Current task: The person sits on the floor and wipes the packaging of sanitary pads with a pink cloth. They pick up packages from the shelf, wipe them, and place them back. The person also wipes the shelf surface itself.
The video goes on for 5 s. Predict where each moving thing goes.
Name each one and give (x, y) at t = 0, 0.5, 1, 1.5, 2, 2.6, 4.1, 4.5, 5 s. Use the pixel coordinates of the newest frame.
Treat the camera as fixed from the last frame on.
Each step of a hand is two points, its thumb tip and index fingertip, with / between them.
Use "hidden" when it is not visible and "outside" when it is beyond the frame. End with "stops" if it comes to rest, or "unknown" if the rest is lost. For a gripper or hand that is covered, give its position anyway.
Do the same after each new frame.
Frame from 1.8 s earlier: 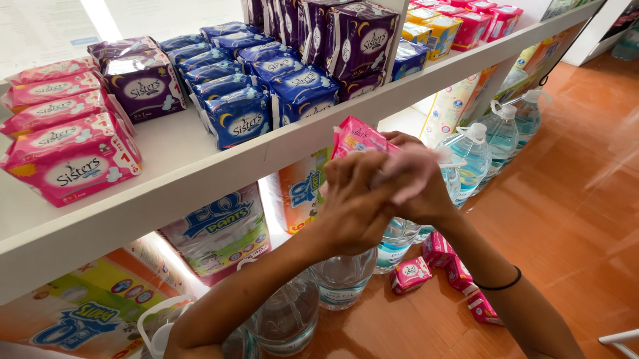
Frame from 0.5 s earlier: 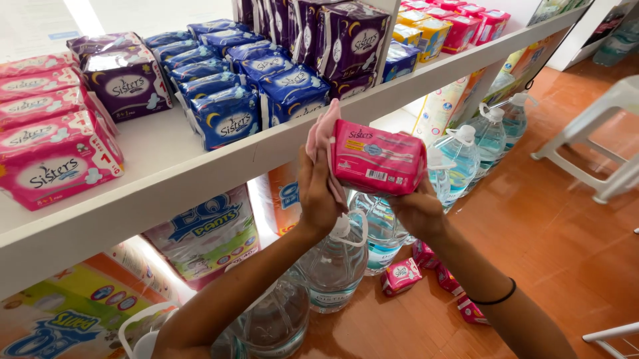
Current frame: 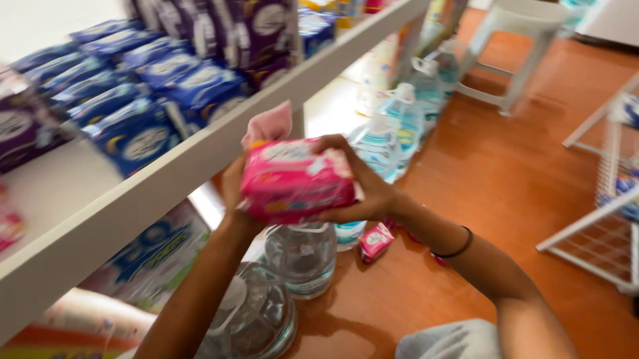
pink cloth: (270, 125) (300, 142) (257, 129) (274, 166) (145, 210) outside outside (191, 193) (415, 227)
pink Sisters sanitary pad pack: (298, 182) (335, 124) (306, 159) (262, 110) (144, 146) outside outside outside outside
left hand: (248, 141)/(266, 144) (296, 163)/(291, 142) (249, 139)/(272, 115) (291, 172)/(248, 141) (220, 165)/(142, 135) outside outside (209, 186)/(163, 145) (413, 235)/(409, 221)
right hand: (322, 218)/(318, 149) (322, 168)/(349, 117) (312, 192)/(353, 121) (322, 91)/(276, 99) (248, 111)/(239, 64) outside outside (212, 172)/(186, 153) (416, 226)/(413, 227)

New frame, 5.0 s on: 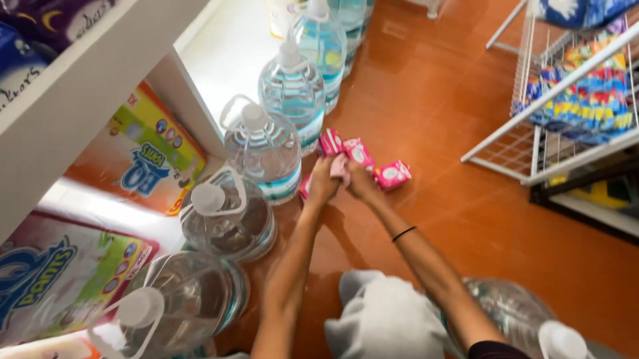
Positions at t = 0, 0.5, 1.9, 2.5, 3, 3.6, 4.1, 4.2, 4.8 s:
pink cloth: (339, 168) (313, 187) hidden outside outside outside outside outside outside
pink Sisters sanitary pad pack: (308, 187) (307, 176) (24, 138) (40, 147) (32, 78) (102, 138) outside (37, 221) (114, 39)
left hand: (340, 174)/(334, 161) (315, 195)/(295, 174) unknown
right hand: (339, 168)/(336, 170) (316, 196)/(317, 171) (20, 102)/outside (51, 132)/outside (51, 87)/outside (144, 174)/(100, 133) (23, 200)/outside (15, 203)/outside (153, 73)/(95, 25)

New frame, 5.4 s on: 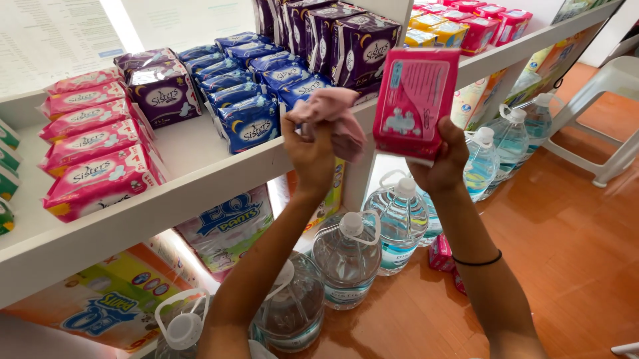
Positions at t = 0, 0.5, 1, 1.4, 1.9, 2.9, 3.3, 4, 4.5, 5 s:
pink cloth: (332, 115) (352, 112) (348, 105) (354, 138) (337, 124) (292, 100) (359, 145) (312, 197) (209, 123) (152, 130)
pink Sisters sanitary pad pack: (414, 103) (388, 136) (387, 145) (382, 159) (359, 165) (385, 112) (407, 90) (344, 136) (201, 45) (181, 112)
left hand: (330, 117)/(312, 119) (361, 136)/(361, 103) (340, 112)/(344, 85) (350, 118)/(361, 101) (322, 101)/(342, 95) (267, 108)/(280, 102) (344, 133)/(353, 128) (336, 175)/(312, 97) (206, 69)/(161, 40) (166, 113)/(149, 97)
right hand: (443, 123)/(425, 97) (417, 150)/(403, 124) (408, 165)/(392, 131) (385, 174)/(385, 110) (364, 183)/(382, 118) (416, 107)/(368, 102) (444, 105)/(404, 93) (406, 116)/(360, 111) (230, 79)/(234, 23) (208, 112)/(201, 88)

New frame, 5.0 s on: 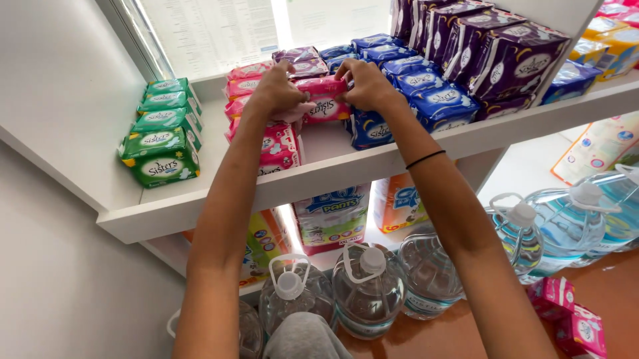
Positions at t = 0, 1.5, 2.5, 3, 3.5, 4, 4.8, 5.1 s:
pink cloth: (292, 112) (304, 115) (47, 178) (90, 210) (289, 172) outside (594, 304) (624, 194)
pink Sisters sanitary pad pack: (321, 100) (314, 38) (158, 161) (174, 179) (203, 193) stops
pink Sisters sanitary pad pack: outside outside outside outside outside outside outside (617, 257)
left hand: (306, 98)/(295, 82) (323, 61)/(295, 43) (136, 171)/(139, 135) (146, 173)/(153, 159) (288, 137)/(290, 131) outside (593, 314)/(609, 318) (618, 214)/(621, 201)
right hand: (340, 102)/(339, 80) (331, 61)/(336, 57) (206, 176)/(201, 110) (205, 161)/(195, 158) (295, 142)/(286, 120) outside (599, 331)/outside (570, 279)/outside

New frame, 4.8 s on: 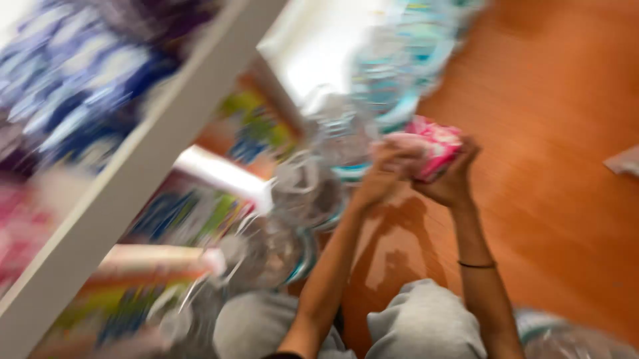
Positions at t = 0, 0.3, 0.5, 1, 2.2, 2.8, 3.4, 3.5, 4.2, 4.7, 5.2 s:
pink cloth: (402, 152) (337, 59) (267, 88) (178, 151) hidden (116, 166) (148, 144) (153, 138) (167, 153) (205, 176) (92, 157)
pink Sisters sanitary pad pack: (435, 148) (328, 156) (285, 117) (255, 155) (193, 162) (195, 188) (203, 158) (214, 172) (194, 155) (189, 110) (206, 160)
left hand: (405, 161)/(415, 157) (341, 87)/(337, 69) (321, 127)/(311, 100) (135, 185)/(171, 119) (175, 162)/(188, 130) (132, 174)/(117, 144) (170, 155)/(155, 127) (195, 154)/(171, 128) (156, 161)/(163, 150) (176, 175)/(178, 159) (99, 161)/(72, 127)
right hand: (415, 170)/(460, 137) (334, 179)/(346, 99) (298, 183)/(266, 107) (260, 206)/(210, 121) (246, 214)/(196, 89) (247, 235)/(217, 105) (229, 202)/(204, 98) (225, 194)/(195, 104) (245, 202)/(255, 119) (237, 128)/(237, 42) (233, 157)/(224, 77)

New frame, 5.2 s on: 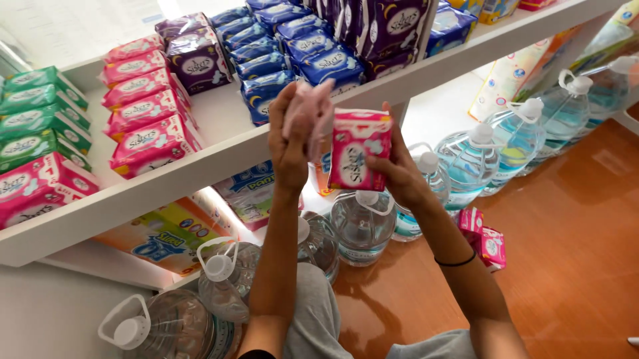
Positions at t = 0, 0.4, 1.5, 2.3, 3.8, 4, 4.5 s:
pink cloth: (310, 115) (328, 141) (318, 246) (318, 246) (162, 63) (157, 59) (147, 55)
pink Sisters sanitary pad pack: (359, 150) (389, 134) (319, 160) (260, 192) (95, 2) (109, 17) (60, 29)
left hand: (308, 119)/(306, 93) (335, 150)/(330, 121) (306, 206)/(284, 166) (263, 222)/(229, 181) (104, 23)/(89, 12) (114, 39)/(92, 25) (127, 6)/outside
right hand: (371, 157)/(392, 104) (425, 148)/(415, 109) (329, 177)/(347, 140) (336, 243)/(334, 223) (127, 13)/outside (138, 25)/(133, 4) outside

